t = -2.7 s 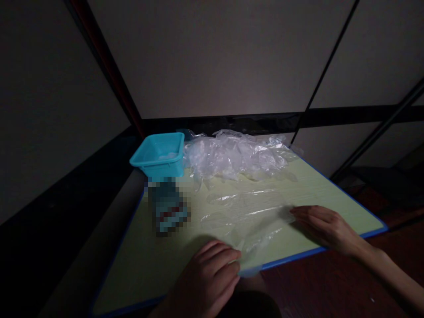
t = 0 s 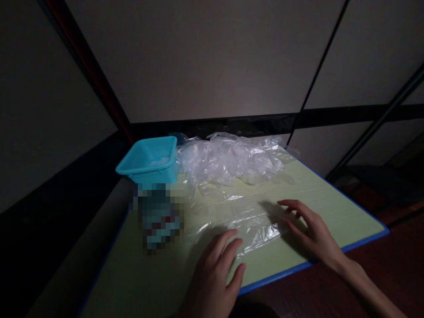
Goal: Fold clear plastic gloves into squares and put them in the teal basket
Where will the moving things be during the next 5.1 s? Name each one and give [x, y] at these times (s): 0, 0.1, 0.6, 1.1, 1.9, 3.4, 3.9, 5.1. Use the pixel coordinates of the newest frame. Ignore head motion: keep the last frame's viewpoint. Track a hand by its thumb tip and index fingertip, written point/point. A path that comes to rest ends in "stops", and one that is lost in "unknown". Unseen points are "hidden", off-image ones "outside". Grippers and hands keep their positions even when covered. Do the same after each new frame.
clear plastic glove: [240, 225] [239, 225] [238, 223] [236, 224] [235, 227] [238, 236] [239, 238] [233, 243]
left hand: [236, 262]/[245, 242] [244, 270]/[251, 243] [254, 293]/[255, 242] [253, 287]/[247, 234] [248, 296]/[247, 242] [224, 282]/[248, 260] [226, 284]/[249, 264] [206, 209]/[207, 202]
right hand: [285, 222]/[277, 207] [283, 231]/[274, 211] [274, 288]/[262, 235] [268, 268]/[267, 220] [276, 261]/[274, 219] [297, 274]/[292, 235] [291, 270]/[285, 235] [272, 208]/[266, 203]

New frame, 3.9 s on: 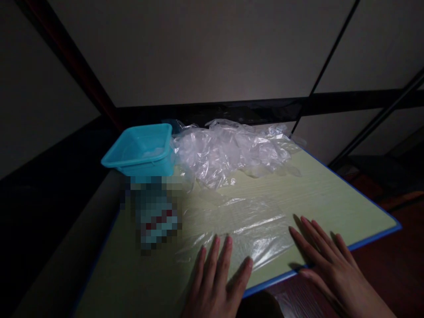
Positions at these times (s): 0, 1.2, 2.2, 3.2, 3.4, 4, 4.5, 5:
clear plastic glove: [241, 234] [235, 241] [236, 241] [231, 243] [231, 242] [231, 244] [230, 243] [233, 240]
left hand: [228, 281]/[253, 262] [205, 205]/[206, 197] [202, 208]/[205, 205] [228, 272]/[224, 233] [229, 271]/[223, 233] [223, 267]/[224, 242] [228, 268]/[224, 244] [225, 266]/[225, 245]
right hand: [296, 266]/[291, 231] [277, 203]/[270, 198] [277, 200]/[272, 197] [233, 248]/[222, 209] unknown

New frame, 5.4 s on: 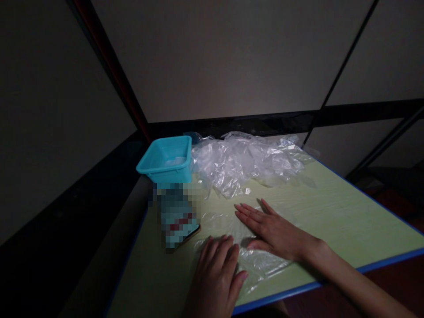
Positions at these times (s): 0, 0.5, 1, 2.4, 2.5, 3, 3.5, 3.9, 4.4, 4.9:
clear plastic glove: [249, 247] [250, 247] [251, 249] [261, 265] [262, 265] [258, 268] [261, 269] stops
left hand: [237, 268]/[241, 249] [237, 268]/[241, 249] [232, 263]/[239, 254] [229, 257]/[237, 241] [226, 254]/[233, 238] [234, 284]/[245, 246] [251, 296]/[260, 250] [250, 298]/[258, 251] [257, 312]/[264, 251] [258, 309]/[268, 256]
right hand: [247, 251]/[235, 213] [259, 240]/[249, 206] unknown

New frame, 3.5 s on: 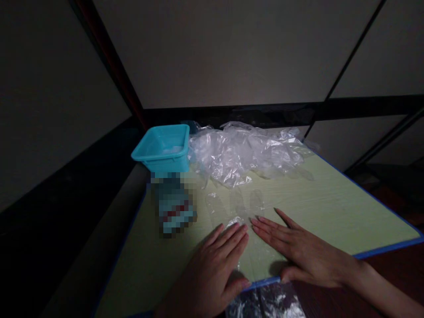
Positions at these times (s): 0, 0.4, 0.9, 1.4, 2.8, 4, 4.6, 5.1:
left hand: [243, 281]/[254, 239] [242, 282]/[252, 239] [249, 295]/[258, 240] [249, 292]/[262, 245] [238, 272]/[248, 251] [235, 229]/[251, 243] [233, 237]/[247, 244] [222, 281]/[239, 264]
right hand: [280, 287]/[255, 231] [274, 275]/[249, 221] [268, 261]/[245, 222] [262, 258]/[242, 224] [247, 213]/[233, 197] [273, 229]/[263, 231] [280, 251]/[268, 240] [299, 302]/[270, 254]

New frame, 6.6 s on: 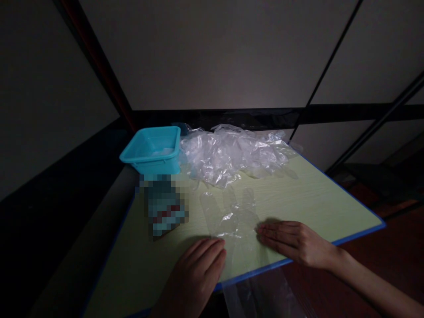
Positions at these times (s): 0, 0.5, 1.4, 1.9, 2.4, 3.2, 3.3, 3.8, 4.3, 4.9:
clear plastic glove: [242, 249] [242, 250] [243, 250] [244, 251] [244, 254] [244, 254] [243, 254] [245, 254] [244, 252] [242, 238]
left hand: [221, 263]/[231, 258] [218, 258]/[232, 247] [216, 257]/[233, 252] [221, 262]/[232, 257] [218, 263]/[231, 258] [219, 265]/[232, 261] [218, 264]/[232, 260] [216, 265]/[233, 259] [212, 265]/[232, 258] [210, 239]/[215, 218]
right hand: [276, 250]/[255, 242] [273, 244]/[253, 239] [275, 247]/[256, 239] [274, 246]/[259, 241] [273, 255]/[256, 240] [270, 280]/[242, 241] [271, 278]/[246, 239] [273, 252]/[259, 243] [273, 250]/[261, 244] [265, 233]/[257, 221]

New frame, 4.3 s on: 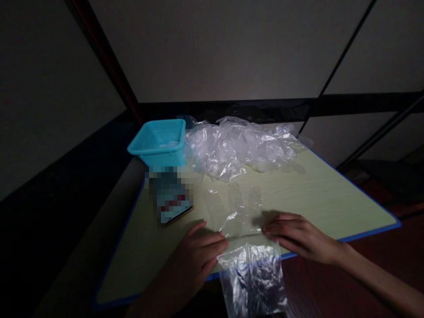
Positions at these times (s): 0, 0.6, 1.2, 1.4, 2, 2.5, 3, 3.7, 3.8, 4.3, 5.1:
clear plastic glove: [246, 243] [245, 229] [238, 212] [238, 214] [236, 212] [237, 212] [237, 215] [237, 216] [237, 215] [236, 216] [238, 213]
left hand: [215, 253]/[235, 248] [213, 229]/[219, 210] [215, 218]/[204, 196] [216, 217]/[205, 196] [216, 224]/[204, 202] [216, 231]/[200, 206] [215, 233]/[199, 204] [214, 235]/[199, 206] [214, 234]/[198, 207] [214, 240]/[201, 209] [236, 216]/[232, 195]
right hand: [275, 242]/[263, 236] [268, 225]/[261, 214] [260, 210]/[257, 200] [260, 212]/[257, 196] [261, 212]/[258, 195] [267, 217]/[263, 198] [268, 220]/[262, 201] [268, 216]/[264, 201] [271, 215]/[268, 201] [266, 222]/[264, 204] [244, 212]/[233, 191]

